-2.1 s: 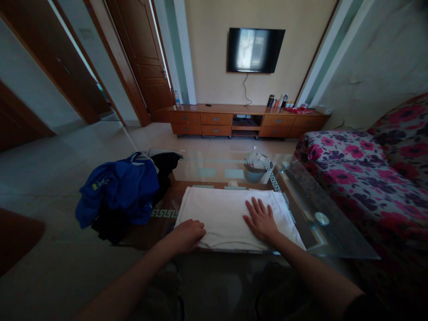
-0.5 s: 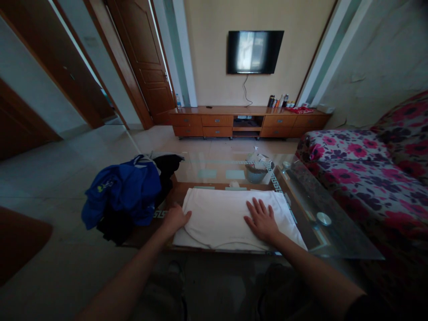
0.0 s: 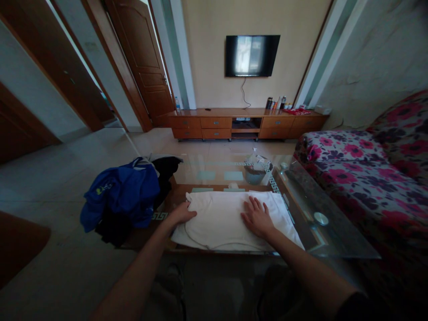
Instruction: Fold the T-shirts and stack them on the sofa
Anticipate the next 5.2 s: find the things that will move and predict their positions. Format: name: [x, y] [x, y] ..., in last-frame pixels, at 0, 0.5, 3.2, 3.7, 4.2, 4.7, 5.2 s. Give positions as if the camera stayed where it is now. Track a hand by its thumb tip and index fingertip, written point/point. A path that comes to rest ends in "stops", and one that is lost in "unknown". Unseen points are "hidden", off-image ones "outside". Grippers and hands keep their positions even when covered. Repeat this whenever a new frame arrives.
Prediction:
white T-shirt: [235, 221] [250, 221] [248, 221] [249, 221] [250, 216] [243, 223] [240, 222]
left hand: [194, 214]/[195, 209] [229, 210]/[230, 198] [265, 248]/[272, 253] [228, 215]/[232, 214] [213, 226]/[231, 217] [214, 247]/[231, 232] [220, 252]/[230, 231]
right hand: [244, 214]/[245, 203] [225, 196]/[218, 209] [274, 202]/[272, 200] [262, 206]/[262, 202] [245, 253]/[229, 232] [239, 255]/[232, 246] [238, 261]/[229, 248]

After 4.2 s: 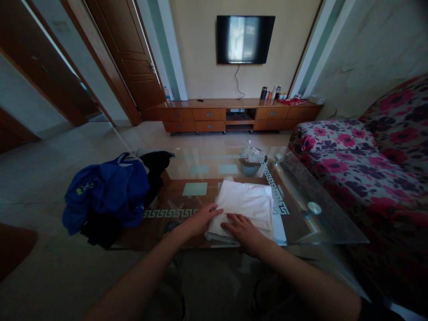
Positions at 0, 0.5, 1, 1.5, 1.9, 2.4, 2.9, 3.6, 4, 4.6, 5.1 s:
white T-shirt: [244, 210] [237, 217] [234, 216] [232, 210] [229, 201] [228, 223] stops
left hand: [206, 221]/[225, 211] [208, 242]/[225, 226] [214, 247]/[224, 226] [212, 231]/[221, 223] [205, 218]/[213, 213] [202, 188]/[204, 189] [207, 202]/[203, 198] [204, 208]/[200, 210] [205, 204]/[202, 208] [206, 197]/[206, 188] [211, 192]/[213, 192]
right hand: [240, 246]/[223, 227] [233, 248]/[226, 240] [233, 255]/[223, 243] [232, 238]/[229, 235] [249, 212]/[247, 210] [255, 183]/[253, 187] [251, 198]/[256, 195] [251, 201]/[254, 202] [251, 202]/[257, 201] [249, 193]/[249, 183] [246, 189]/[245, 191]

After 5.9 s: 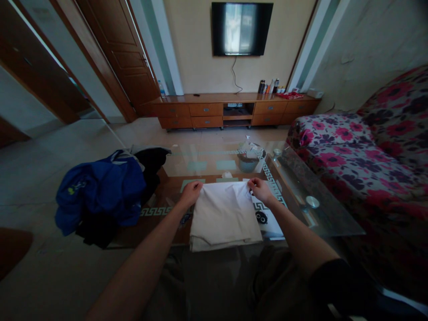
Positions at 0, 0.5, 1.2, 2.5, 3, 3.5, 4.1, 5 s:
left hand: [202, 184]/[204, 188] [203, 190]/[204, 184] [200, 187]/[202, 184] [227, 220]/[230, 207] [241, 242]/[243, 218] [240, 240]/[245, 220] [236, 238]/[239, 238] [230, 246]/[239, 239]
right hand: [249, 182]/[249, 185] [248, 184]/[251, 188] [250, 185]/[252, 192] [251, 207]/[261, 214] [259, 210]/[265, 217] [259, 220]/[269, 222] [269, 234]/[274, 233] unknown

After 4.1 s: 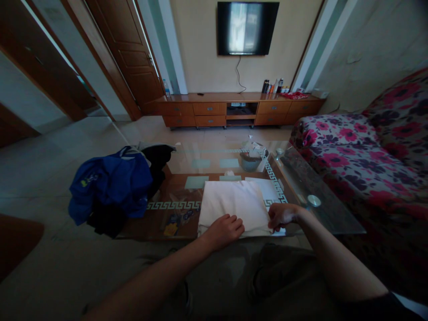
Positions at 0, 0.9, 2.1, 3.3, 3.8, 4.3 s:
left hand: [239, 231]/[242, 232] [233, 239]/[241, 233] [230, 238]/[241, 229] [235, 237]/[246, 226] [237, 212]/[238, 200] [231, 218]/[229, 202]

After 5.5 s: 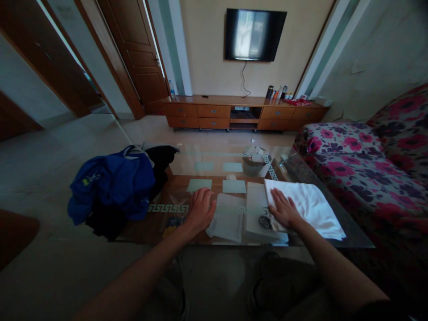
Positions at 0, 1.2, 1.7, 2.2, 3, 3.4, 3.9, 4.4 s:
white T-shirt: [304, 209] hidden [320, 206] stops
blue Yantai Marathon T-shirt: [114, 184] [112, 178] [130, 181] [234, 206] [238, 202] [245, 226] [243, 218] [237, 207]
left hand: [214, 201]/[215, 195] [137, 185]/[116, 184] [181, 177]/[184, 175] [219, 211]/[223, 192] [207, 195]/[201, 183] [230, 219]/[235, 194] [218, 223]/[227, 207] [193, 185]/[196, 184]

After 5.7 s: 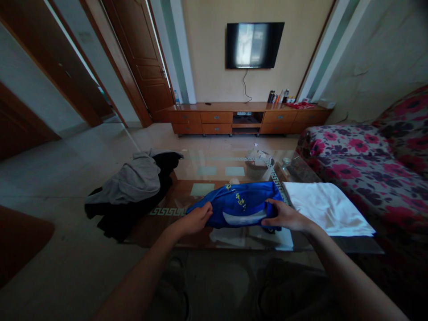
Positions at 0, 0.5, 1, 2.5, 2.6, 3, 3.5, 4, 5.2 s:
blue Yantai Marathon T-shirt: [237, 205] [239, 203] [238, 266] [231, 257] [231, 256] [231, 236] [230, 209] [229, 204] [231, 211]
left hand: [213, 214]/[212, 215] [201, 210]/[210, 200] [197, 291]/[199, 289] [94, 209]/[106, 197] [91, 206]/[104, 192] [62, 179]/[73, 166] [156, 152]/[156, 148] [183, 161]/[186, 158] [210, 177]/[208, 170]

